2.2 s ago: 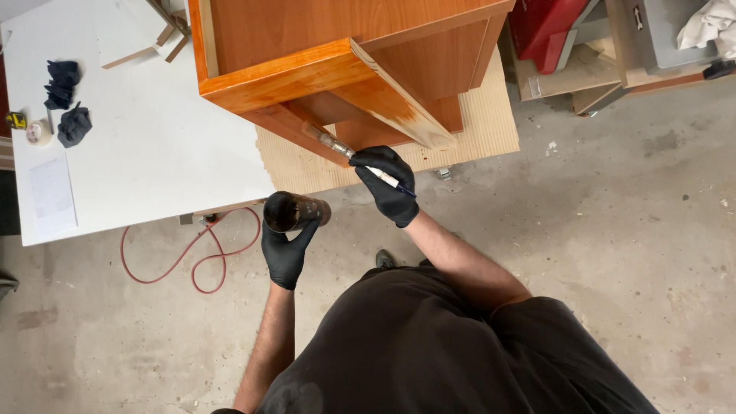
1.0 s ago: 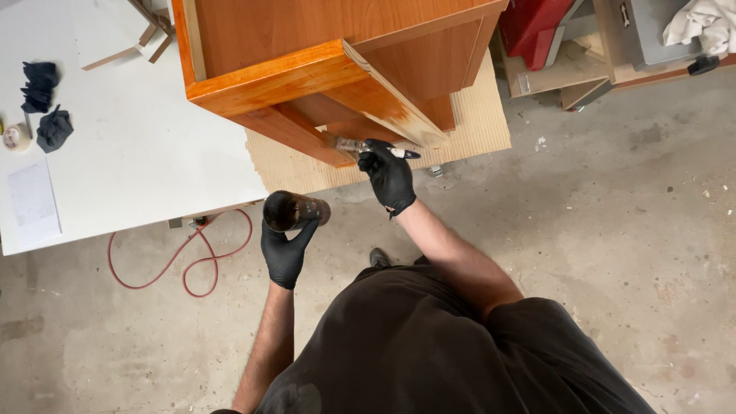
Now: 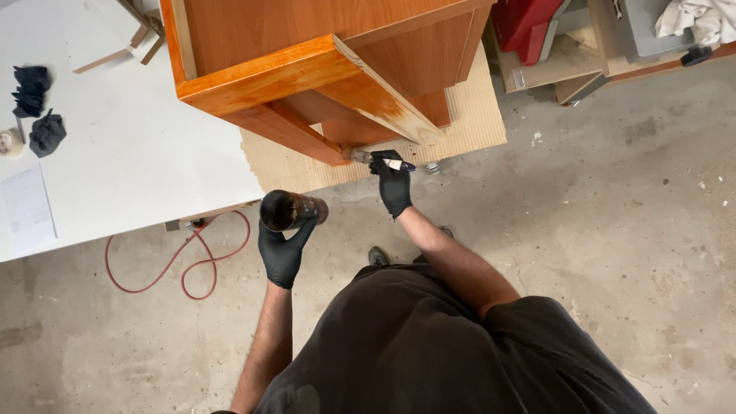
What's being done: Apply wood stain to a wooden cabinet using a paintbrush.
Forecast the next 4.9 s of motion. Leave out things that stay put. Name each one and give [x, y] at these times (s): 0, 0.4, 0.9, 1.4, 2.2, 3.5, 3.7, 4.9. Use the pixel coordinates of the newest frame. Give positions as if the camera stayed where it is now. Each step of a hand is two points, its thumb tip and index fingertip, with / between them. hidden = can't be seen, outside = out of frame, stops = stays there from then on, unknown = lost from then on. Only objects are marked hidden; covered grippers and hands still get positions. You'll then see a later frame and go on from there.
right hand: [374, 156]/[374, 153] [373, 156]/[370, 151] [369, 164]/[368, 157] [369, 172]/[370, 163] [382, 167]/[382, 162] stops

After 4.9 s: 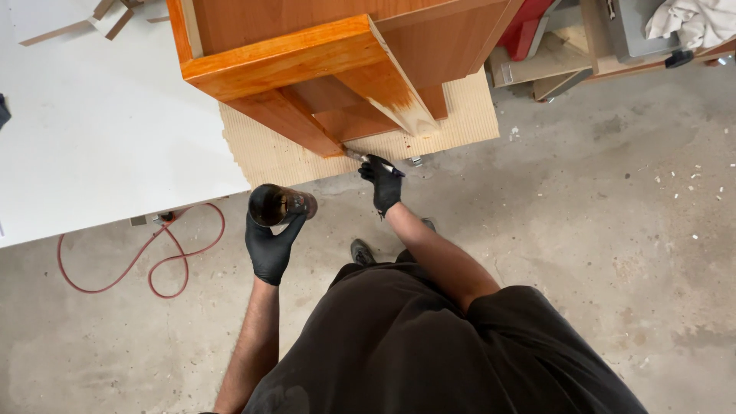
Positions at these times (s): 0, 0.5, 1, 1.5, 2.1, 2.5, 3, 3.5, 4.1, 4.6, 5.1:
white-handled paintbrush: [371, 162] [375, 165] [378, 177] [358, 155] [373, 176] [393, 201] [405, 237] [416, 237] [501, 185] [532, 162] [540, 159]
dark metal can of wood stain: [282, 205] [281, 210] [275, 216] [256, 227] [250, 218] [240, 195] [231, 152] [239, 148] [266, 136] stops
left hand: [304, 218]/[269, 196] [306, 219]/[270, 196] [305, 223]/[272, 203] [304, 230]/[270, 213] [299, 218]/[267, 202] [294, 192]/[264, 173] [280, 149]/[249, 131] [279, 149]/[242, 134] [359, 149]/[351, 143] [356, 127]/[334, 134] [372, 143]/[366, 145]
right hand: [372, 157]/[370, 156] [373, 158]/[372, 156] [370, 161]/[373, 170] [339, 139]/[355, 147] [361, 159]/[371, 172] [396, 192]/[393, 197] [400, 239]/[404, 233] [413, 236]/[415, 229] [497, 184]/[493, 180] [530, 161]/[526, 157] [536, 160]/[531, 154]

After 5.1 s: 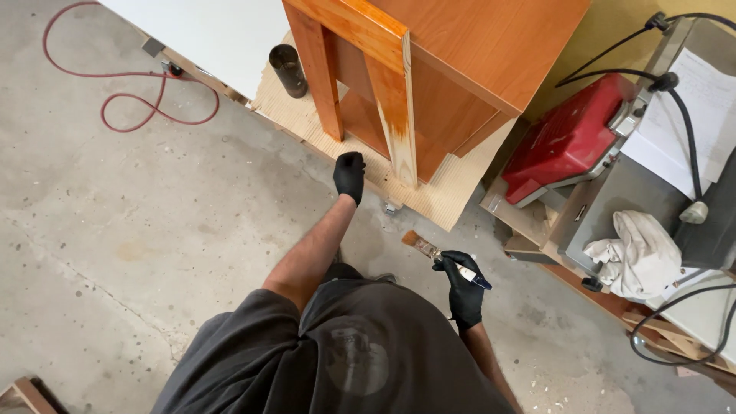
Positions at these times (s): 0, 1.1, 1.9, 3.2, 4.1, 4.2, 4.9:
white-handled paintbrush: [446, 260] [434, 252] [360, 193] [242, 114] [241, 106] [249, 118] [278, 146]
dark metal can of wood stain: [289, 71] [289, 71] [289, 71] [289, 71] [289, 71] [289, 71] [280, 13]
left hand: [359, 154]/[355, 151] [380, 167]/[377, 183] [322, 104]/[303, 44] [308, 91]/[339, 97] [303, 99]/[317, 98] [304, 93]/[299, 95] [310, 81]/[308, 48]
right hand: [443, 258]/[444, 252] [433, 250]/[432, 246] [359, 190]/[358, 189] [242, 112]/[248, 115] [239, 105]/[243, 108] [250, 117]/[255, 120] [268, 138]/[279, 138]

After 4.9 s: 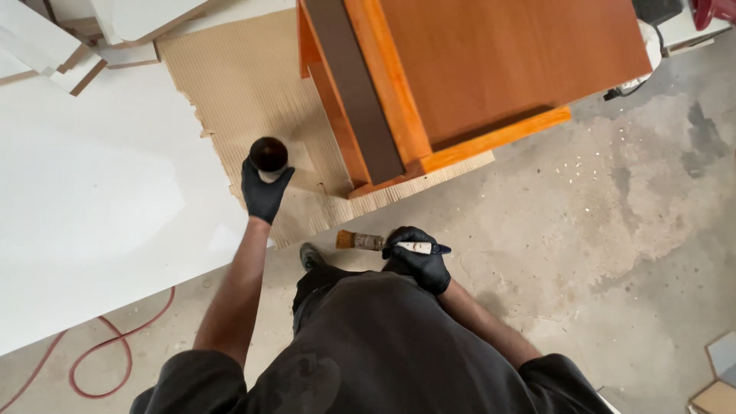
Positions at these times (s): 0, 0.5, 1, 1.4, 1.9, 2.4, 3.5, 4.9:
white-handled paintbrush: [392, 244] [474, 218] [519, 231] [551, 283] [494, 281] [548, 241] [534, 217] [462, 207]
dark metal can of wood stain: [269, 159] [359, 257] [458, 271] [468, 283] [482, 288] [490, 272] [461, 262] [345, 287]
left hand: [292, 171]/[259, 151] [373, 254]/[339, 256] [455, 265]/[420, 259] [454, 276]/[428, 266] [466, 281]/[446, 265] [472, 269]/[449, 257] [451, 258]/[425, 244] [350, 292]/[348, 255]
right hand: [379, 248]/[384, 239] [469, 226]/[466, 215] [515, 238]/[511, 228] [544, 288]/[548, 280] [493, 285]/[495, 279] [543, 246]/[542, 239] [530, 216]/[532, 212] [456, 213]/[458, 201]

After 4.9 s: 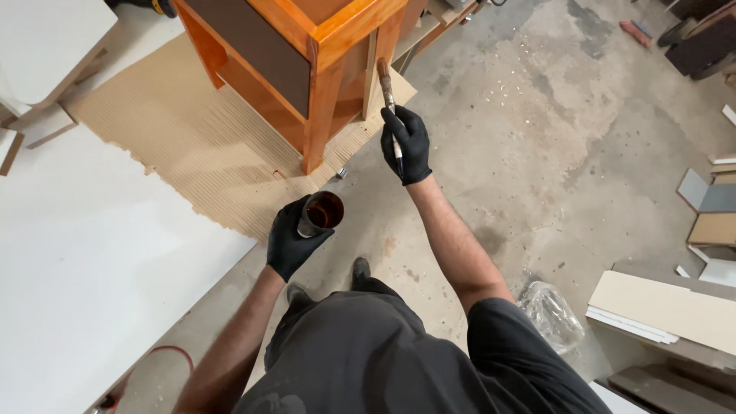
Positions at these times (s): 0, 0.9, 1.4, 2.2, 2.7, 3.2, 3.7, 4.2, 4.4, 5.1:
white-handled paintbrush: [391, 113] [396, 108] [388, 109] [393, 87] [394, 86] [390, 93] [391, 90] [378, 117] stops
right hand: [390, 123]/[384, 107] [395, 117]/[385, 103] [387, 112]/[377, 101] [388, 92]/[382, 75] [390, 90]/[383, 72] [388, 97]/[380, 82] [388, 96]/[380, 81] [377, 123]/[371, 115] [382, 115]/[374, 105] [379, 117]/[373, 108]

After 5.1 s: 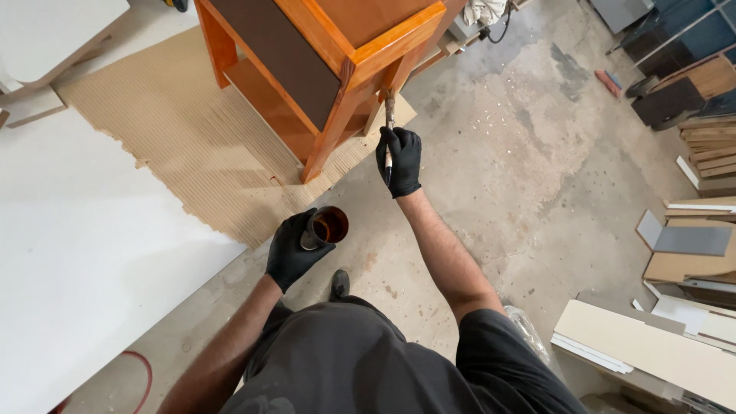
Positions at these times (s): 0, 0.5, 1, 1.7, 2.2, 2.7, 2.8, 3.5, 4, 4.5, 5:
white-handled paintbrush: [390, 133] [385, 139] [392, 130] [400, 116] [375, 145] [376, 146] [373, 148] [378, 144] [369, 151] [373, 143] [386, 158]
right hand: [387, 136]/[383, 128] [383, 145]/[378, 136] [390, 131]/[385, 120] [397, 122]/[393, 112] [373, 151]/[370, 142] [373, 154]/[370, 144] [372, 155]/[369, 145] [377, 152]/[370, 140] [367, 160]/[361, 152] [370, 148]/[365, 138] [382, 159]/[379, 151]

